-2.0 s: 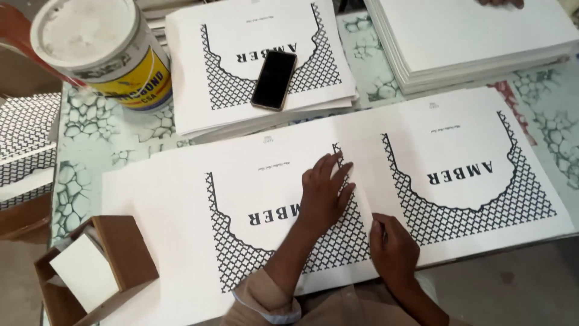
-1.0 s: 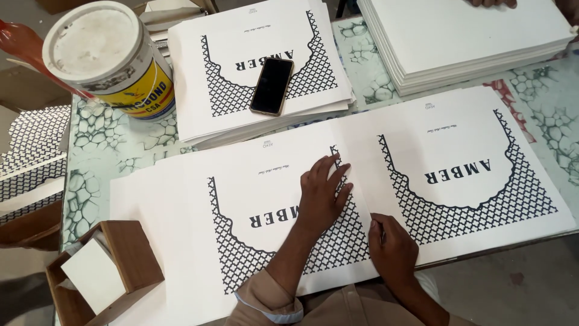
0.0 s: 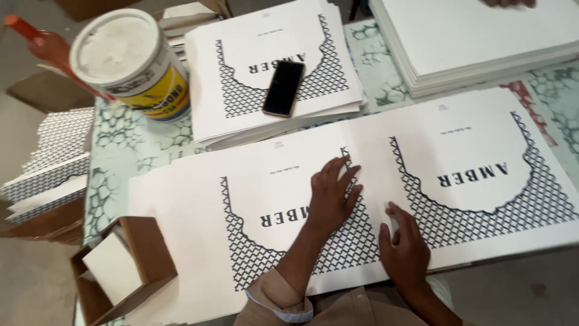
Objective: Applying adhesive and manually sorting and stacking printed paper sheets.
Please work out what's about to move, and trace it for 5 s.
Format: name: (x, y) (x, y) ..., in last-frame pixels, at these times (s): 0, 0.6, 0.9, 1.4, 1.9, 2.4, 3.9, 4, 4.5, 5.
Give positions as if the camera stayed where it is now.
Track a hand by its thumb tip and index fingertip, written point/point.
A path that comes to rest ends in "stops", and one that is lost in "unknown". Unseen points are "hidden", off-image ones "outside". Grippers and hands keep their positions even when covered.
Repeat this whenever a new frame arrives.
white AMBER printed sheet: (479, 29) (479, 29) (479, 29) (479, 29) (479, 29) (479, 29) (574, 108) (553, 119) (475, 178) (465, 176)
left hand: (359, 188)/(356, 167) (358, 188)/(356, 166) (358, 187)/(356, 167) (357, 186)/(356, 167) (358, 186)/(356, 167) (357, 186)/(356, 167) (355, 184)/(348, 160) (354, 185)/(347, 162) (346, 167)/(344, 153) (353, 169)/(348, 149)
right hand: (382, 226)/(388, 208) (378, 225)/(377, 211) (378, 224)/(377, 210) (421, 159)/(423, 143) (424, 153)/(422, 143) (423, 153)/(422, 142) outside outside (492, 245)/(489, 233) (488, 242)/(486, 242)

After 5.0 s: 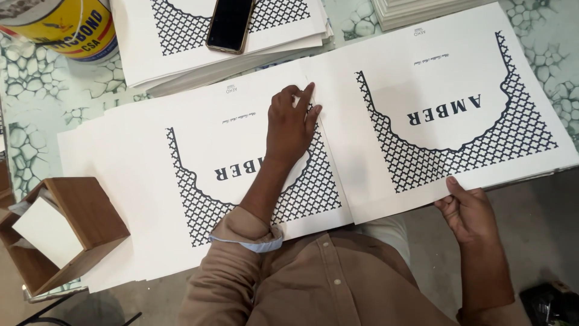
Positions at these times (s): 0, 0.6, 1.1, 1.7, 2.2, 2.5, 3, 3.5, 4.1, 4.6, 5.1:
white AMBER printed sheet: (436, 112) (429, 113) (426, 117) (427, 121) (429, 120) (429, 119) stops
left hand: (317, 109)/(312, 85) (318, 112)/(311, 86) (324, 120)/(310, 93) (326, 122)/(308, 93) (326, 122)/(309, 94) (325, 123)/(309, 95) (325, 121)/(308, 92) (324, 120)/(310, 91) (324, 120)/(308, 90) (323, 120)/(312, 92) (313, 95)/(302, 68)
right hand: (450, 179)/(448, 179) (456, 177)/(451, 180) (423, 201)/(420, 211) (417, 202)/(415, 212) (419, 203)/(416, 212) (419, 203)/(416, 211) (417, 203)/(415, 213) (354, 231)/(359, 207) (350, 228)/(354, 208) stops

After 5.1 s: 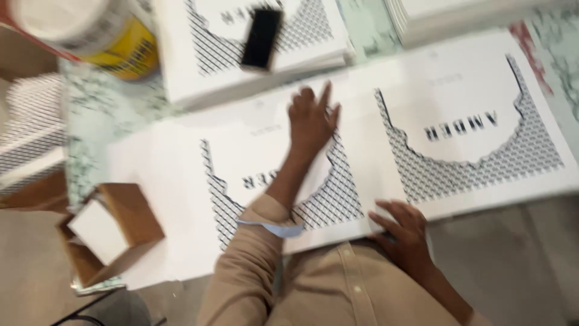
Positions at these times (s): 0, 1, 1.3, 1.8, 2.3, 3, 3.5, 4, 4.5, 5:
black smartphone: (262, 38) (262, 38) (262, 38) (262, 38) (265, 35) (226, 29) stops
white AMBER printed sheet: (242, 25) (242, 25) (242, 25) (242, 25) (242, 25) (254, 6) outside (252, 15) (250, 13) outside
left hand: (338, 110)/(328, 85) (348, 136)/(333, 105) (348, 137)/(334, 106) (350, 138)/(335, 107) (272, 66)/(248, 36) (286, 72)/(272, 52) (282, 67)/(270, 57) (280, 73)/(265, 71) (268, 64)/(266, 59) (237, 37)/(241, 33)
right hand: (371, 239)/(374, 216) (381, 217)/(376, 208) (381, 206)/(381, 201) (377, 202)/(381, 194) (374, 202)/(373, 185) (375, 202)/(374, 186) (451, 229)/(428, 172) unknown

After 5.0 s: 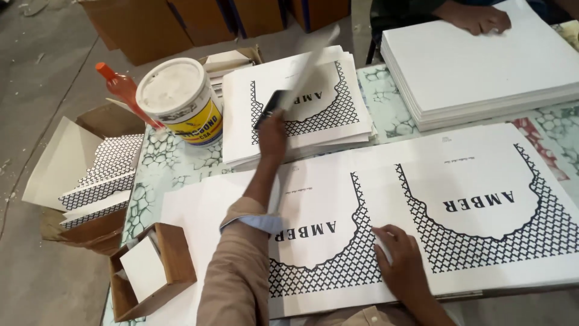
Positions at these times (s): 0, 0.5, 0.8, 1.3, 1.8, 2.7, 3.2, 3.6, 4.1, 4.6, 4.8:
white AMBER printed sheet: (294, 77) (231, 67) (311, 189) (320, 233) (308, 229) stops
white AMBER printed sheet: (479, 59) (479, 59) (479, 59) (479, 59) (479, 59) (479, 59) (479, 59) (479, 59) (452, 85) (523, 157) (503, 177)
left hand: (279, 117)/(283, 114) (224, 129)/(223, 112) (313, 264)/(328, 243) (341, 323)/(341, 290) (333, 311)/(329, 281) (371, 201)/(372, 191) (366, 200)/(367, 192) (368, 202)/(369, 196) (367, 201)/(368, 195) (367, 205)/(363, 184) (364, 199)/(361, 180)
right hand: (376, 250)/(375, 229) (377, 250)/(376, 231) (412, 237)/(399, 230) (385, 248)/(405, 218) (371, 244)/(388, 215) (376, 236)/(389, 209) (412, 250)/(402, 213) (412, 192)/(421, 167) (486, 135)/(481, 125) (558, 234)/(554, 219) (540, 260)/(539, 249)

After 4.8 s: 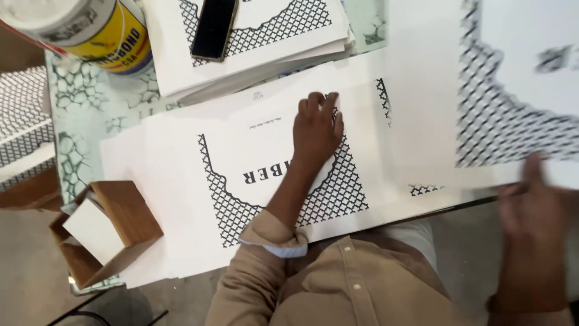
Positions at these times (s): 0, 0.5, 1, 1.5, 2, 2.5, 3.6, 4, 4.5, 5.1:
white AMBER printed sheet: (516, 72) (470, 117) (462, 117) (461, 118) (462, 114) (459, 119) (459, 115) (479, 114) stops
left hand: (340, 118)/(335, 94) (337, 108)/(332, 84) (336, 108)/(334, 85) (339, 110)/(336, 85) (343, 112)/(338, 88) (347, 118)/(335, 90) (345, 117)/(332, 90) (346, 118)/(335, 90) (343, 109)/(331, 86) (368, 184)/(347, 140)
right hand: (524, 162)/(525, 151) (466, 186)/(470, 174) (465, 184)/(465, 173) (467, 183)/(463, 172) (444, 217)/(439, 218) (437, 216)/(429, 221) (384, 230)/(380, 215) (384, 227)/(379, 215) (385, 224)/(379, 216) (387, 224)/(388, 204)

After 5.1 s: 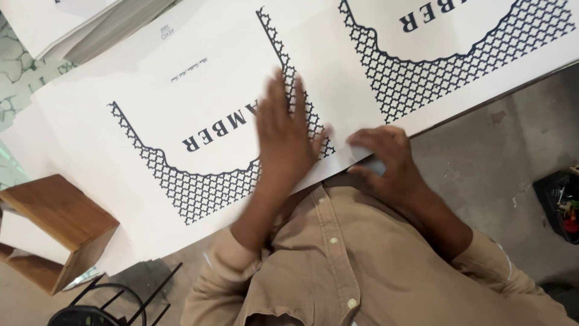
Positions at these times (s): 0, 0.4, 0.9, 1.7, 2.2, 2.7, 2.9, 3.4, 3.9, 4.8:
white AMBER printed sheet: (59, 16) (59, 16) outside outside outside (226, 144) (227, 135) (222, 132) (226, 138) (226, 138)
left hand: (328, 124)/(294, 76) (248, 40)/outside outside outside (133, 139)/(133, 103) (293, 211)/(282, 188) (287, 210)/(278, 183) (292, 215)/(273, 183) (320, 82)/(312, 44) (290, 61)/(277, 35)
right hand: (353, 165)/(351, 144) (347, 127)/(349, 119) (351, 121)/(354, 117) (353, 121)/(356, 115) (350, 121)/(353, 114) (342, 125)/(344, 93) (340, 121)/(343, 92) (332, 127)/(333, 100) (334, 130)/(332, 102) (279, 50)/outside

